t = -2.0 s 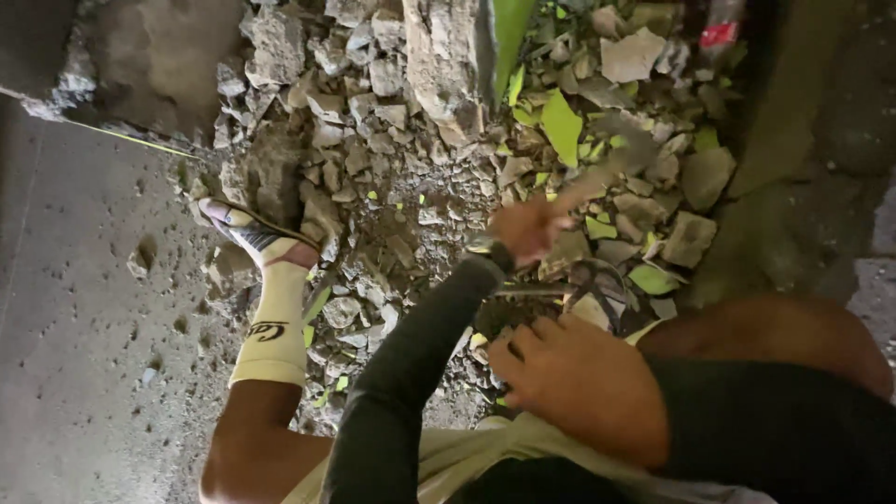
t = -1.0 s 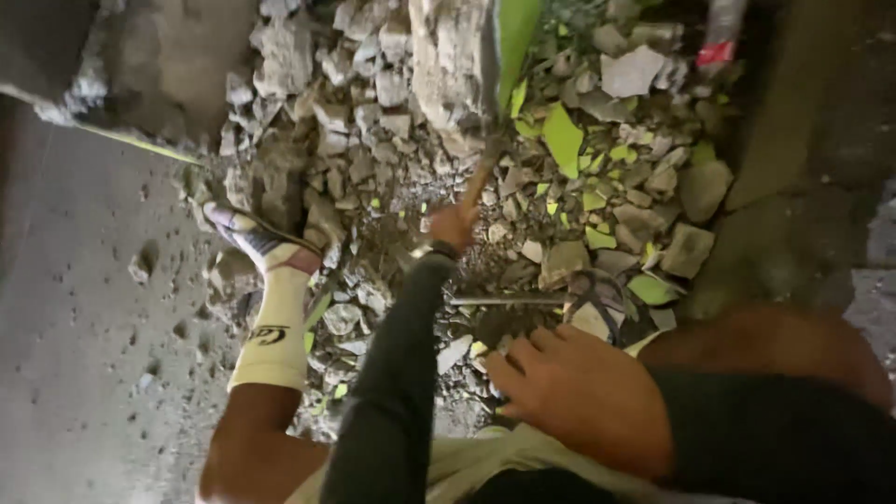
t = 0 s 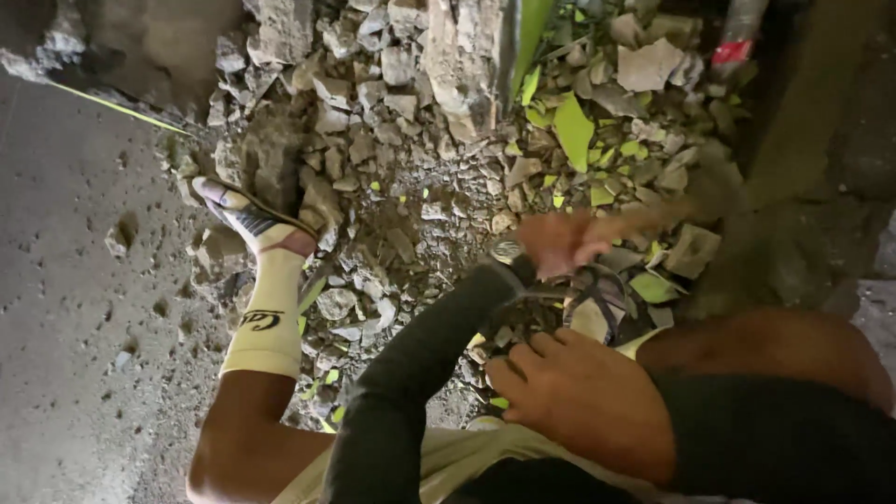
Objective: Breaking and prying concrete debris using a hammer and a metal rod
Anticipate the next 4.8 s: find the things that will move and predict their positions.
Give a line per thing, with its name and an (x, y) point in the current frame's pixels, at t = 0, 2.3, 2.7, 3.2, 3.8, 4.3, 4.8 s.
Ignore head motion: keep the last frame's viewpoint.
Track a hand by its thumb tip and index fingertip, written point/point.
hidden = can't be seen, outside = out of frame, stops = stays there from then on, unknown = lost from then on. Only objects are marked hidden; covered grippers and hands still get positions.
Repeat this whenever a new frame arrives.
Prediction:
claw hammer with wooden handle: (630, 223) (481, 185) (686, 227) (562, 172) (597, 173) (508, 185) (484, 177)
left hand: (607, 248)/(585, 240) (475, 204)/(465, 217) (652, 251)/(625, 224) (549, 215)/(556, 211) (574, 209)/(572, 211) (512, 200)/(491, 216) (490, 193)/(478, 211)
right hand: (506, 411)/(510, 373) (532, 409)/(525, 375) (520, 400)/(517, 361) (512, 405)/(501, 359) (507, 391)/(499, 349) (515, 381)/(498, 330) (518, 377)/(501, 323)

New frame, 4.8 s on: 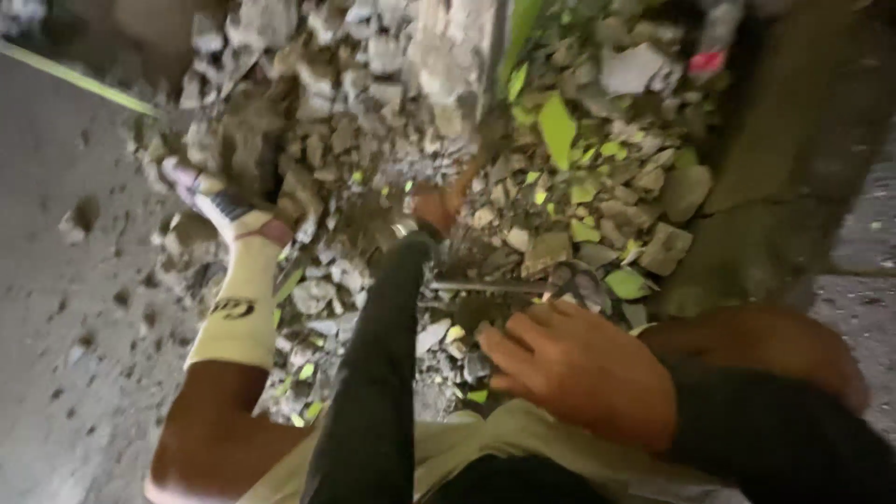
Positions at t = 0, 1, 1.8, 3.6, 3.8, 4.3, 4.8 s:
claw hammer with wooden handle: (462, 182) (494, 224) (418, 178) (419, 163) (394, 109) (414, 146) (431, 100)
metal rod: (493, 287) (493, 287) (493, 287) (514, 41) (501, 52) (515, 56) (514, 52)
left hand: (467, 199)/(455, 215) (487, 242)/(464, 247) (447, 198)/(437, 209) (458, 205)/(452, 217) (438, 181)/(426, 187) (437, 215)/(431, 217) (439, 146)/(440, 165)
right hand: (497, 385)/(482, 332) (488, 396)/(473, 350) (518, 200)/(513, 178) (544, 80)/(555, 46) (533, 73)/(546, 50) (537, 76)/(552, 41) (542, 82)/(556, 46)

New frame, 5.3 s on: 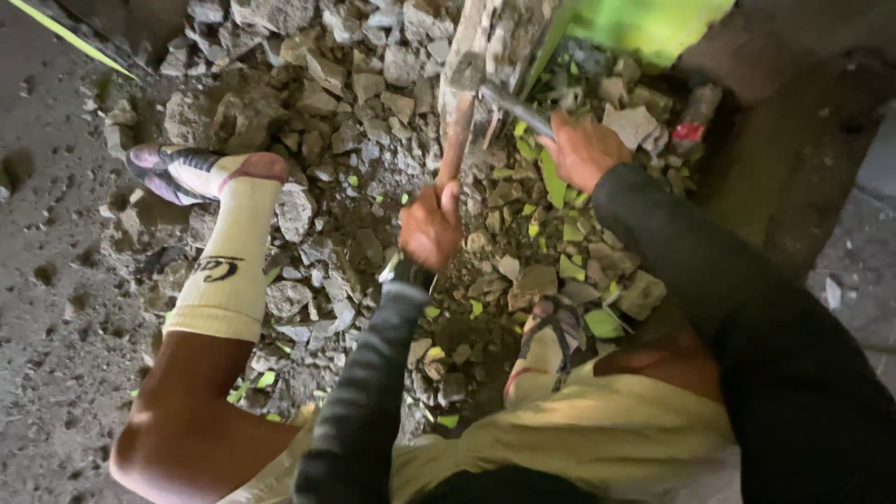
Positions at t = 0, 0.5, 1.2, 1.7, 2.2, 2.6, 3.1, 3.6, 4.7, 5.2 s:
claw hammer with wooden handle: (455, 143) (453, 136) (460, 138) (430, 118) (447, 106) (441, 169) (445, 132) (444, 223) (456, 262) (451, 263)
metal rod: (528, 116) (528, 116) (528, 114) (519, 114) (521, 108) (525, 121) (520, 109) (527, 105) (559, 164) (564, 55)
left hand: (458, 182)/(449, 200) (455, 193)/(449, 192) (462, 173)/(450, 184) (448, 172)/(449, 173) (445, 175)/(455, 172) (443, 197)/(443, 219) (450, 172)/(451, 180) (451, 247)/(453, 262) (466, 283)/(453, 292) (444, 281)/(464, 287)
right hand: (547, 140)/(562, 116) (549, 142)/(561, 119) (551, 140)/(563, 120) (549, 139)/(563, 132) (549, 138)/(561, 129) (550, 139)/(560, 130) (548, 139)/(562, 130) (548, 132)/(566, 119) (579, 179)/(596, 169) (582, 100)/(598, 85)

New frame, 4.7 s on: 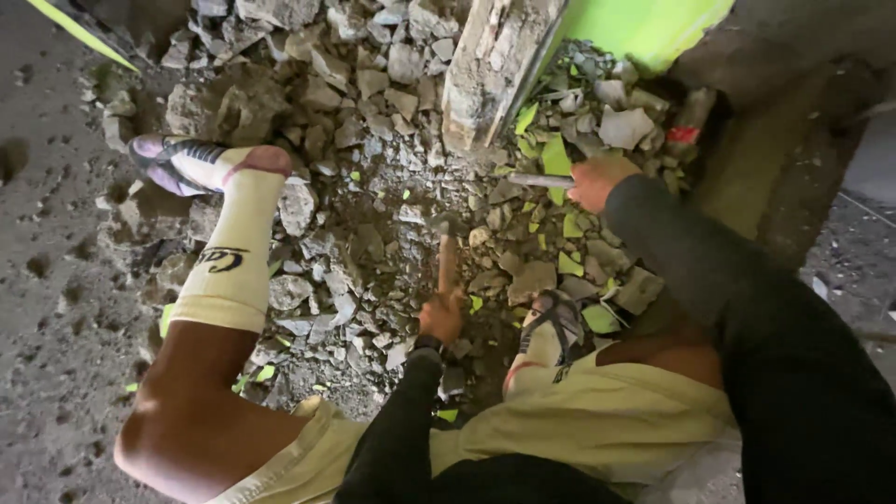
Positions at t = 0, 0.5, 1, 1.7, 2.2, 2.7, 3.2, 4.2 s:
claw hammer with wooden handle: (447, 273) (441, 274) (437, 231) (439, 121) (444, 213) (439, 265) (436, 267) (450, 196)
metal rod: (552, 181) (565, 78) (545, 89) (532, 96) (545, 158) (550, 136) (550, 99) (549, 95)
left hand: (456, 294)/(443, 302) (434, 291)/(454, 298) (461, 267)/(459, 277) (454, 165)/(446, 175) (464, 234)/(457, 251) (462, 304)/(455, 306) (450, 300)/(446, 305) (470, 246)/(457, 240)
right hand: (571, 195)/(587, 187) (579, 121)/(593, 108) (568, 117)/(582, 103) (559, 122)/(573, 109) (578, 168)/(585, 151) (567, 155)/(584, 130) (570, 126)/(594, 123) (569, 125)/(595, 107)

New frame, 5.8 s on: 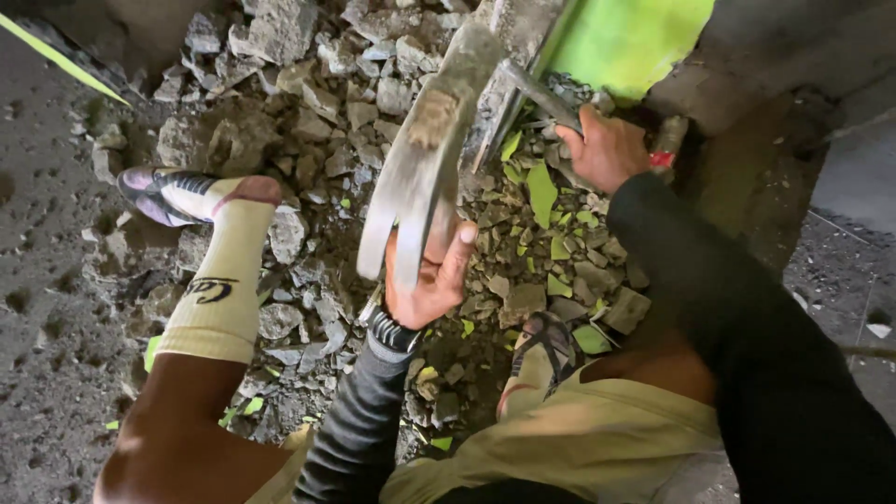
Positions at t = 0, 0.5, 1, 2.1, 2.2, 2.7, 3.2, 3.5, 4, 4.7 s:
claw hammer with wooden handle: (434, 203) (464, 147) (467, 186) (477, 129) (482, 166) (509, 106) (512, 86) (560, 89) (568, 64) (543, 51)
metal rod: (547, 102) (540, 115) (540, 114) (542, 112) (546, 118) (541, 117) (540, 111) (540, 140) (524, 125) (525, 126)
left hand: (474, 223)/(466, 233) (464, 183)/(456, 188) (469, 198)/(458, 193) (496, 167)/(483, 171) (497, 183)/(485, 164) (506, 143)/(488, 165) (510, 113)/(506, 88) (552, 119)/(528, 109) (550, 101)/(515, 121) (533, 92)/(517, 114)
right hand: (555, 134)/(583, 128) (547, 135)/(573, 130) (550, 138)/(573, 121) (549, 134)/(568, 116) (549, 134)/(569, 118) (546, 139)/(562, 126) (542, 146)/(547, 147) (539, 162)/(543, 164) (521, 154)/(531, 164) (526, 172)/(530, 172)

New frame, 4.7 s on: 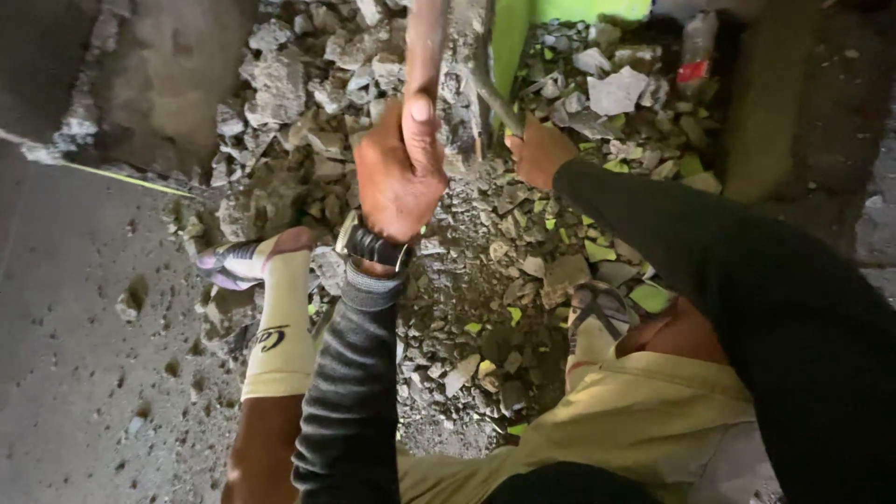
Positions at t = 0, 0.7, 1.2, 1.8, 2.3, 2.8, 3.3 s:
claw hammer with wooden handle: (423, 63) (455, 277) (458, 299) (481, 293) (481, 296) (472, 294) (474, 291)
metal rod: (500, 106) (494, 100) (485, 65) (459, 81) (451, 101) (441, 97) (437, 72)
left hand: (425, 107)/(429, 127) (459, 281)/(456, 303) (471, 313)/(488, 317) (516, 305)/(500, 318) (507, 309)/(500, 318) (488, 309)/(496, 313) (505, 306)/(499, 314)
right hand: (515, 152)/(522, 150) (508, 133)/(528, 129) (506, 105)/(528, 92) (488, 121)/(508, 97) (475, 124)/(498, 105) (471, 125)/(505, 106) (472, 109)/(505, 90)

